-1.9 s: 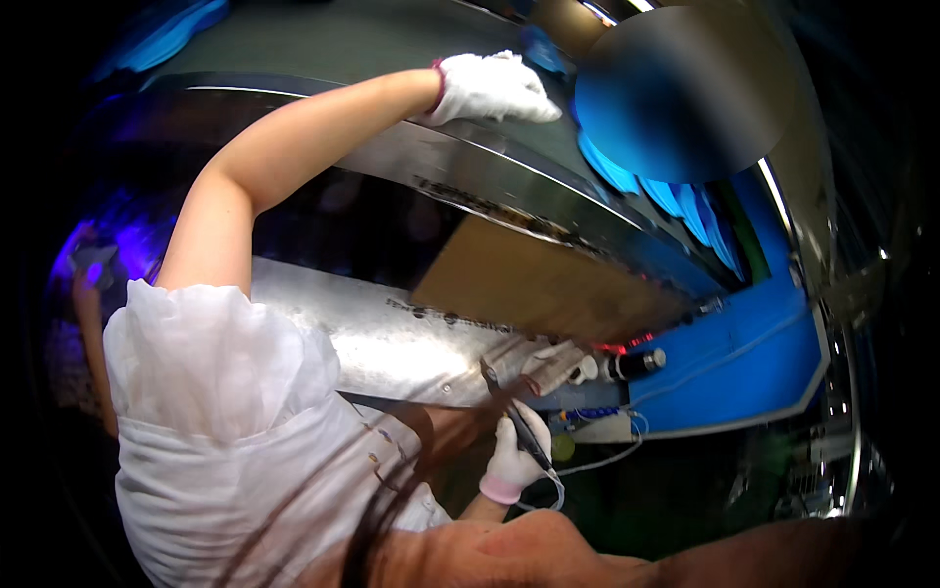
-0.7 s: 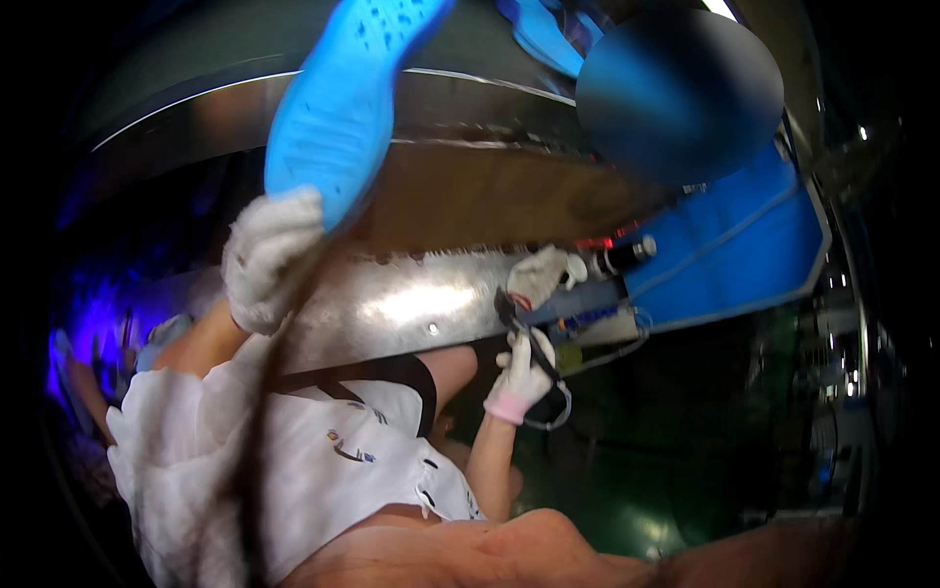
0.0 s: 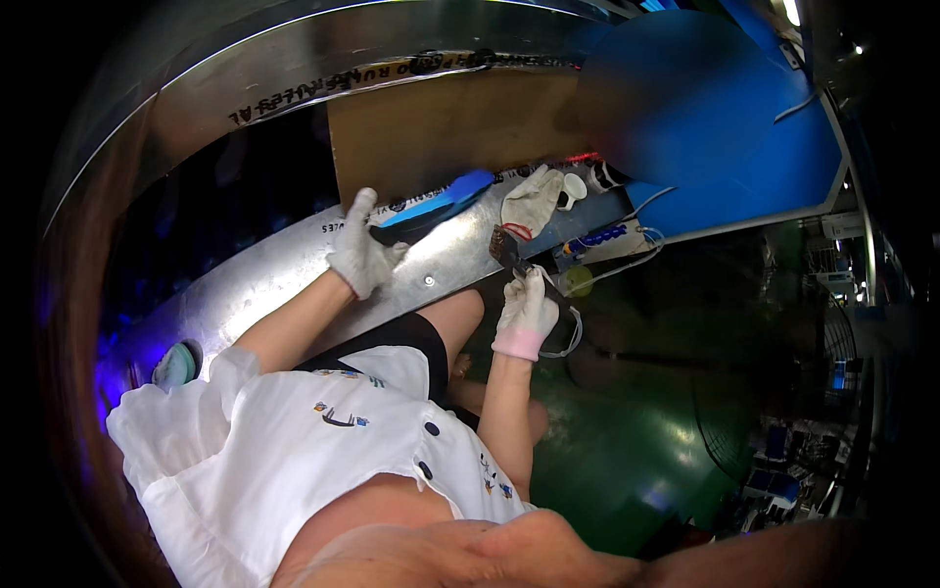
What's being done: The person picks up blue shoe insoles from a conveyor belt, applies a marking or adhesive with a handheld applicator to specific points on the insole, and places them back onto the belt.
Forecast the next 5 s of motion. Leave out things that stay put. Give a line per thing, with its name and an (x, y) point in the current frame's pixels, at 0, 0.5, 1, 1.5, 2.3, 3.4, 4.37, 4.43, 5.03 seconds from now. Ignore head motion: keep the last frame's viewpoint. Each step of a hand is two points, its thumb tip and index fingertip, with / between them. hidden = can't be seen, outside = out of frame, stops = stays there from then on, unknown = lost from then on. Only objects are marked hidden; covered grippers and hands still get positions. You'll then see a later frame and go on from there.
black applicator brush with hose: (532, 275) (515, 254) (461, 302) (517, 269) (477, 305) (495, 319) (524, 322) (533, 321) (521, 307)
blue shoe insole: (436, 203) (451, 238) (454, 237) (485, 237) (486, 216) (489, 238) outside outside outside
left hand: (374, 192)/(400, 206) (403, 243)/(403, 244) (410, 227)/(457, 245) (409, 227)/(475, 241) (413, 173)/(477, 210) (459, 193)/(487, 203) outside outside/(477, 31) (563, 57)/outside
right hand: (536, 272)/(529, 266) (502, 244)/(503, 247) (441, 295)/(452, 289) (488, 269)/(499, 261) (440, 303)/(451, 292) (465, 318)/(471, 301) (502, 320)/(520, 305) (517, 317)/(532, 299) (509, 307)/(524, 294)

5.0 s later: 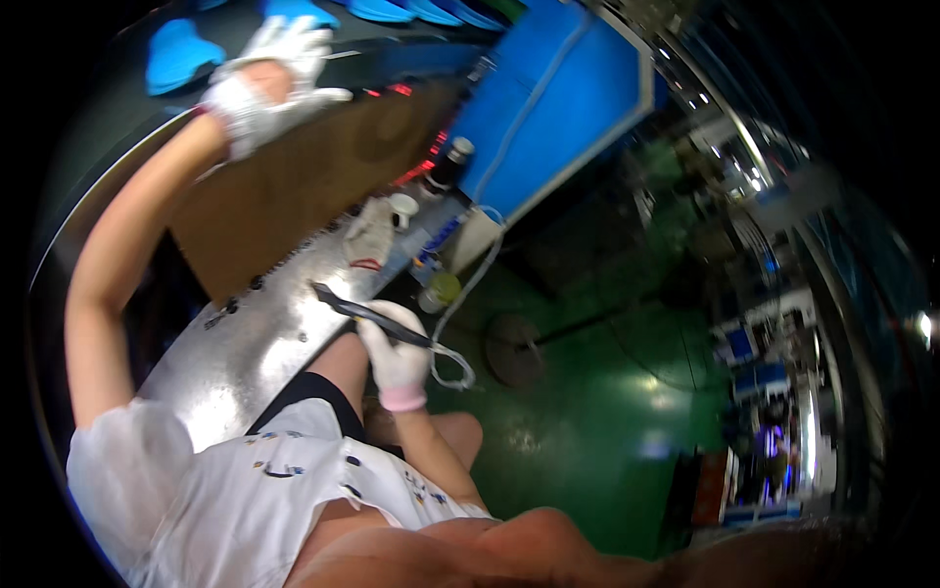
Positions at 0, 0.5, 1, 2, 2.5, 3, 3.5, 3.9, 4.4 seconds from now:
black applicator brush with hose: (374, 319) (322, 313) (281, 292) (416, 304) (379, 303) (314, 311) (351, 289) (293, 346) (310, 333)
blue shoe insole: hidden hidden hidden (291, 266) (284, 291) (302, 279) (307, 264) (300, 255) (295, 251)
right hand: (364, 323)/(372, 306) (307, 318)/(313, 303) (271, 299)/(277, 282) (408, 301)/(412, 295) (383, 302)/(381, 300) (311, 311)/(319, 303) (320, 298)/(330, 286) (288, 335)/(291, 323) (300, 336)/(300, 321)

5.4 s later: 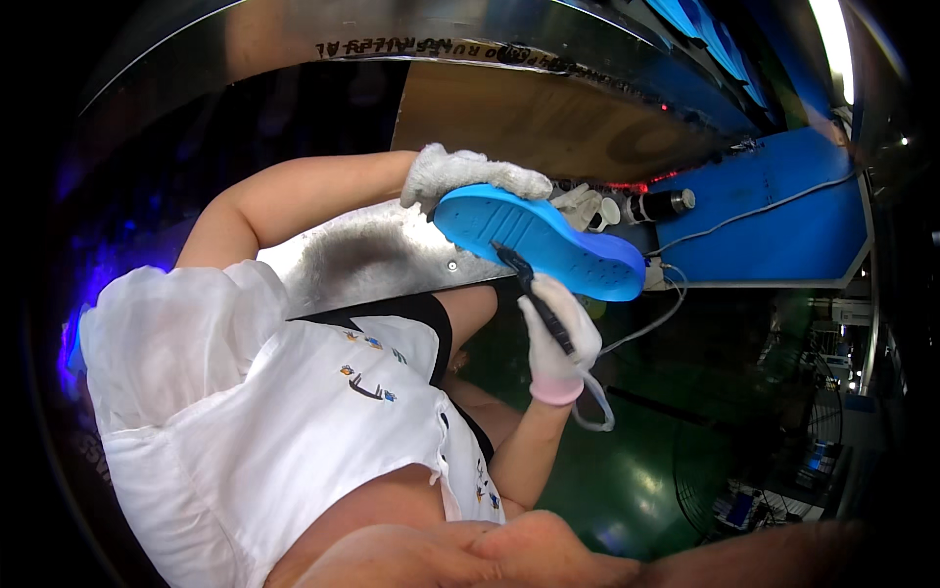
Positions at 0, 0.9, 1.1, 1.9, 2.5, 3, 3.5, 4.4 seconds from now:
black applicator brush with hose: (542, 306) (538, 315) (580, 294) (579, 311) (554, 295) (581, 315) (571, 300) (498, 294)
blue shoe insole: (540, 243) (555, 224) (569, 216) outside stops
blue shoe insole: hidden hidden hidden hidden hidden (487, 103) (450, 232) (514, 252)
left hand: (438, 239)/(536, 193) (537, 157)/(528, 201) (527, 159)/(546, 210) outside unknown
right hand: (518, 304)/(529, 289) (530, 314)/(541, 296) (545, 290)/(564, 278) (563, 312)/(576, 295) (540, 293)/(552, 274) (574, 316)/(582, 305) (575, 305)/(576, 297) (498, 280)/(513, 272)

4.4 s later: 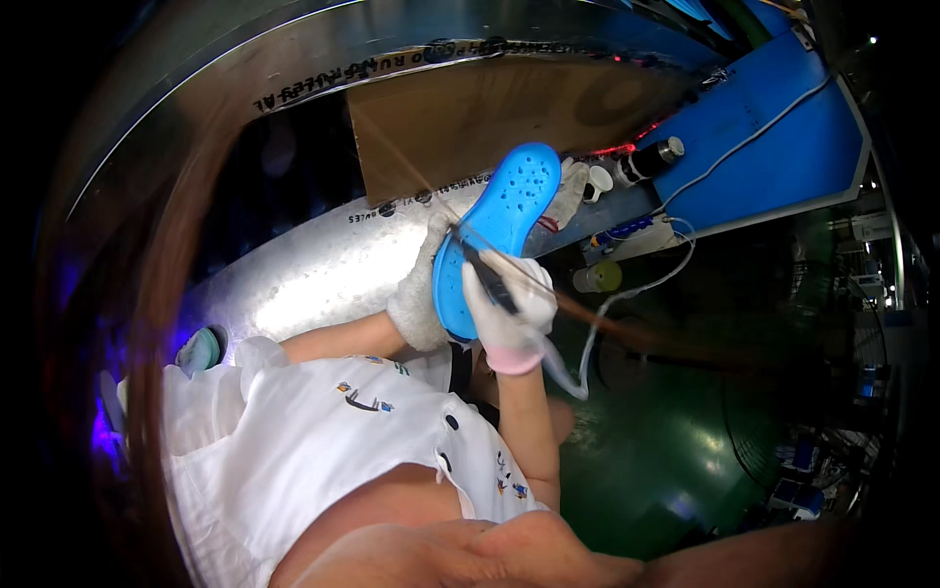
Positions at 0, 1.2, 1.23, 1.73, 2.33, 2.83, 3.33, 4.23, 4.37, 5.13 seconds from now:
black applicator brush with hose: (488, 276) (487, 354) (497, 341) (511, 352) (529, 349) (549, 339) (552, 350) (553, 306) (540, 293) (470, 262)
blue shoe insole: (496, 235) (508, 251) (509, 254) (528, 278) (515, 253) (497, 221) outside stops
left hand: (431, 210)/(500, 220) (461, 191)/(504, 247) (464, 196)/(502, 250) (519, 234)/(539, 232) (493, 187)/(517, 210) (461, 161)/(502, 213) outside/(462, 34) unknown
right hand: (485, 263)/(496, 253) (461, 350)/(467, 333) (467, 344)/(475, 327) (489, 352)/(495, 334) (509, 348)/(513, 334) (529, 332)/(542, 321) (533, 346)/(550, 333) (533, 314)/(546, 296) (523, 309)/(536, 291) (445, 266)/(458, 247)

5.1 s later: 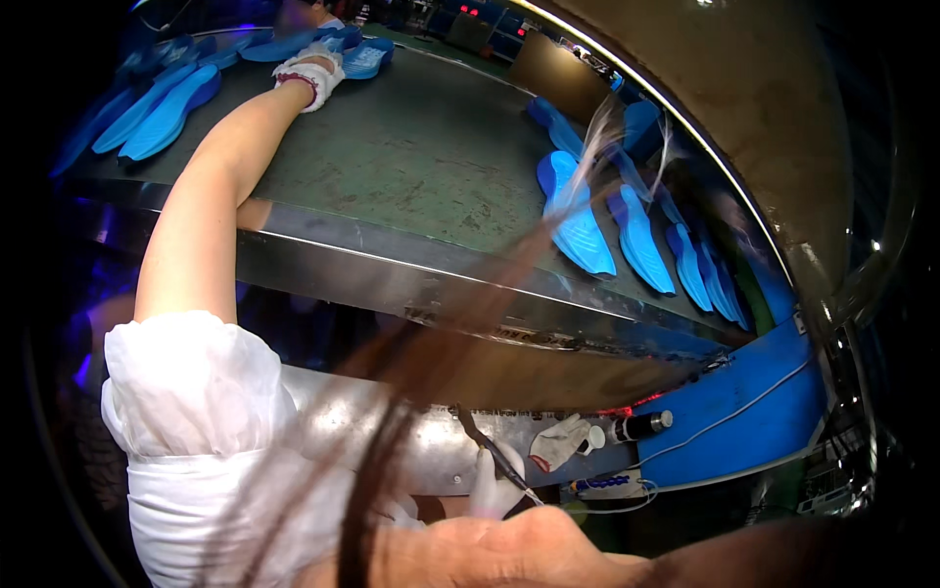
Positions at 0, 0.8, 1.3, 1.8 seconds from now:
black applicator brush with hose: (496, 457) (523, 519) (549, 520) (544, 506)
blue shoe insole: (332, 49) (372, 139) (533, 391) (482, 453)
blue shoe insole: (366, 59) (436, 129) (366, 132) (366, 132)
left hand: (319, 77)/(323, 62) (408, 142)/(397, 134) (441, 458)/(439, 464) (441, 420)/(449, 417)
right hand: (478, 453)/(492, 443) (510, 512)/(523, 504) (547, 516)/(554, 510) (551, 507)/(548, 503)

